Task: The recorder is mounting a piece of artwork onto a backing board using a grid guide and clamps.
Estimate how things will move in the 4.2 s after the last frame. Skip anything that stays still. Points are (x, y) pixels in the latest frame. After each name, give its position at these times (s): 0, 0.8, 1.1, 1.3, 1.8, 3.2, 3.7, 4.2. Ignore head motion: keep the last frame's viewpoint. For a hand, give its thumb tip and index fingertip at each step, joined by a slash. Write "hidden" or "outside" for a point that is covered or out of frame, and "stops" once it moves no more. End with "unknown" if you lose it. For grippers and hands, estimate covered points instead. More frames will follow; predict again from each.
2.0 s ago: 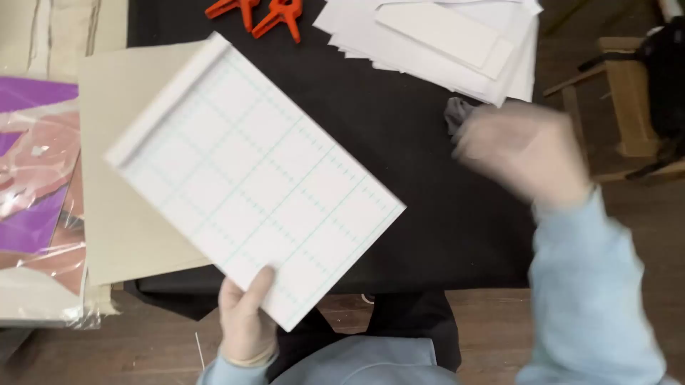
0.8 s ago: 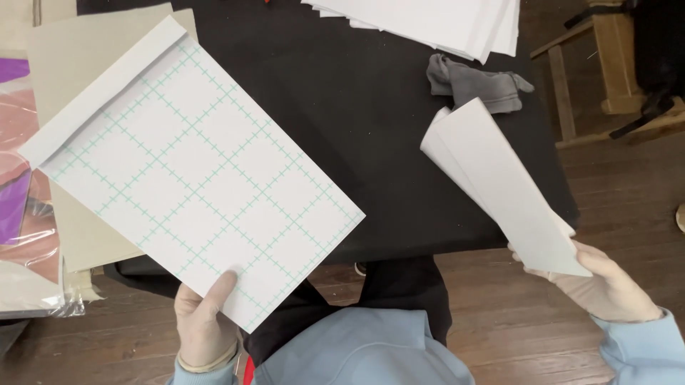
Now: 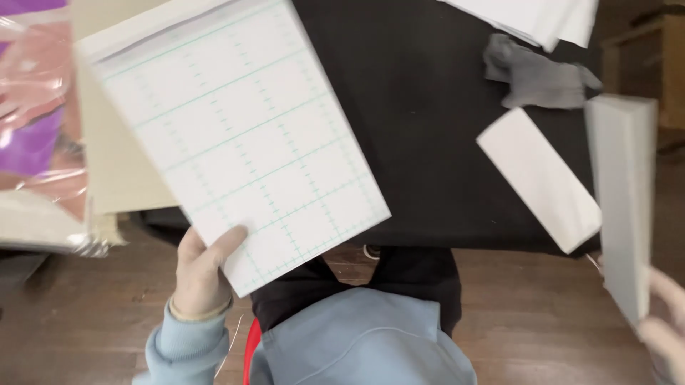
white sheet with green grid: (241, 134) (337, 108) (372, 138) (384, 150) (376, 156) (383, 154) (374, 155) (368, 146)
white card strip: (623, 209) (392, 241) (446, 232) (452, 218) stops
left hand: (235, 231)/(239, 204) (276, 172)/(278, 137) (329, 192)/(327, 162) (343, 197)/(337, 161) (317, 257)/(311, 197) (321, 245)/(316, 198) (312, 254)/(303, 202) (128, 197)/(78, 173)
right hand: (624, 328)/(625, 265) (441, 263)/(435, 217) (437, 259)/(449, 201) (433, 261)/(433, 224) (439, 260)/(437, 226) (442, 255)/(440, 226) (447, 262)/(446, 233) (382, 137)/(363, 101)

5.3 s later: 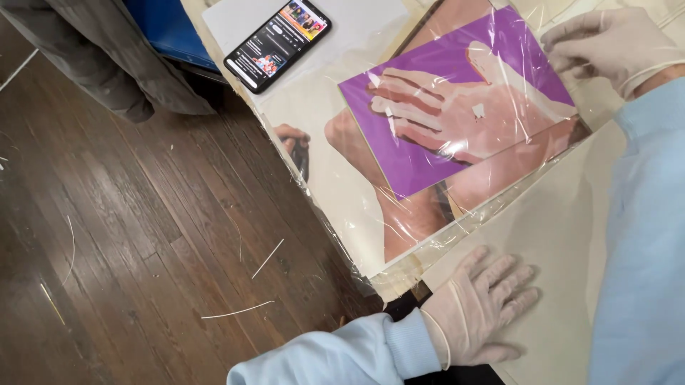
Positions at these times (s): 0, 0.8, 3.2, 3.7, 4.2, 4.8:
purple print of a hand: (458, 104) (464, 103) outside outside outside outside
left hand: (514, 357)/(533, 286) (516, 356)/(534, 287) outside outside outside outside
right hand: (565, 46)/(553, 41) (533, 72)/(561, 53) outside outside outside outside

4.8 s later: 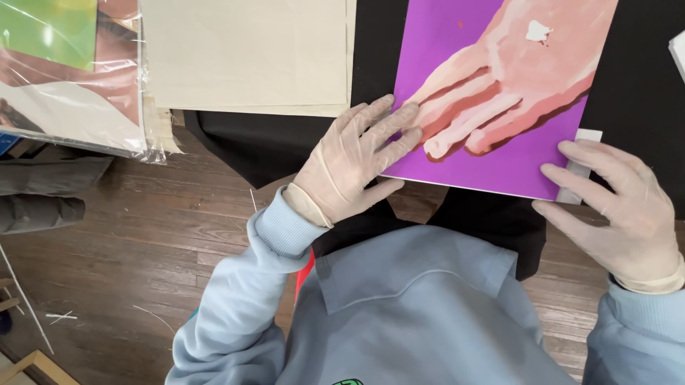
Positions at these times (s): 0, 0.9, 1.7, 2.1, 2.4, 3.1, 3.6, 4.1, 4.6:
purple print of a hand: (503, 64) (503, 72) (496, 76) (498, 77) (498, 72) (499, 74) stops

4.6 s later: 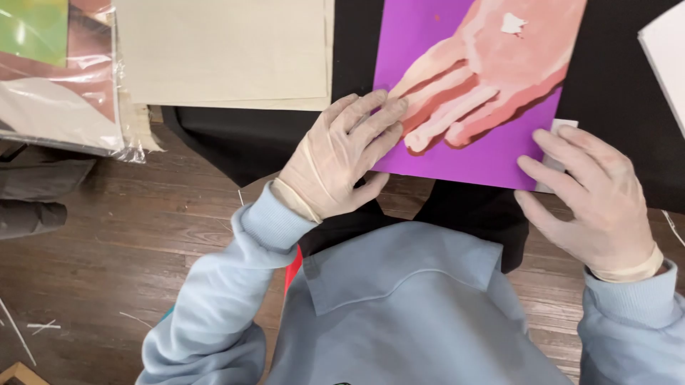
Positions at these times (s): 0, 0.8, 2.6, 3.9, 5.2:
white card strip: (667, 59) (667, 59) (609, 178) (471, 165) (467, 167)
purple print of a hand: (476, 66) (474, 58) (469, 72) (480, 49) (478, 58)
left hand: (382, 178)/(397, 124) (416, 178)/(430, 133) (436, 137)/(474, 105) (418, 162)/(455, 121) (418, 168)/(459, 119)
right hand: (524, 191)/(526, 160) (525, 201)/(519, 157) (660, 250)/(670, 193) (523, 215)/(515, 164) (527, 215)/(515, 165)

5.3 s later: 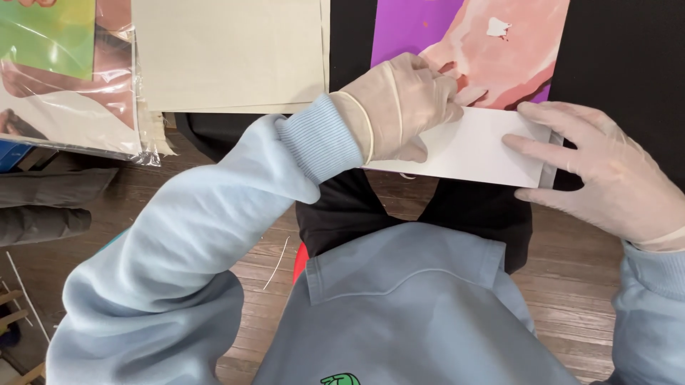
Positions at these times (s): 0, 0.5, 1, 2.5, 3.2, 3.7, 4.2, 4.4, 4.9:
white card strip: (460, 144) (460, 145) (462, 146) (458, 129) (447, 138) (458, 147) (457, 138) (464, 135) (464, 124)
purple print of a hand: (469, 48) (469, 49) (467, 52) (478, 13) stops
left hand: (414, 151)/(455, 102) (413, 153)/(448, 107) (415, 158)/(451, 106) (445, 160)/(448, 114) (453, 185)/(443, 112) (452, 183)/(451, 128) (440, 159)/(456, 114) (449, 152)/(470, 108) (445, 138)/(466, 106)
right hand: (525, 196)/(510, 146) (525, 198)/(507, 148) (525, 197)/(507, 148) (514, 82)/(505, 55) (443, 4)/outside outside unknown

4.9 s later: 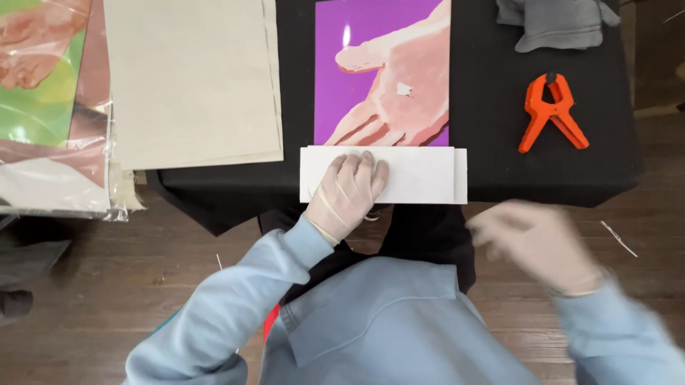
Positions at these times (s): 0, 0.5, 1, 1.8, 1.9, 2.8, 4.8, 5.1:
white card strip: (379, 174) (375, 177) (376, 180) (380, 189) (378, 188) (376, 185) (378, 175) (378, 166)
orange spring clamp: (550, 110) (550, 110) (550, 110) (550, 110) (539, 107) (432, 263) (431, 207) (431, 207)
orange spring clamp: hidden hidden hidden hidden hidden hidden outside (548, 106)
left hand: (367, 186)/(377, 161) (367, 188)/(376, 159) (367, 193)/(376, 162) (367, 199)/(377, 174) (368, 199)/(377, 175) (364, 194)/(375, 172) (382, 209)/(378, 169) (383, 201)/(375, 169)
right hand: (488, 214)/(479, 211) (413, 195)/(399, 202) (410, 196)/(400, 201) (518, 147)/(587, 126) (516, 146)/(583, 129) (433, 308)/(422, 274) (580, 65)/(588, 67) (586, 128)/(594, 123)

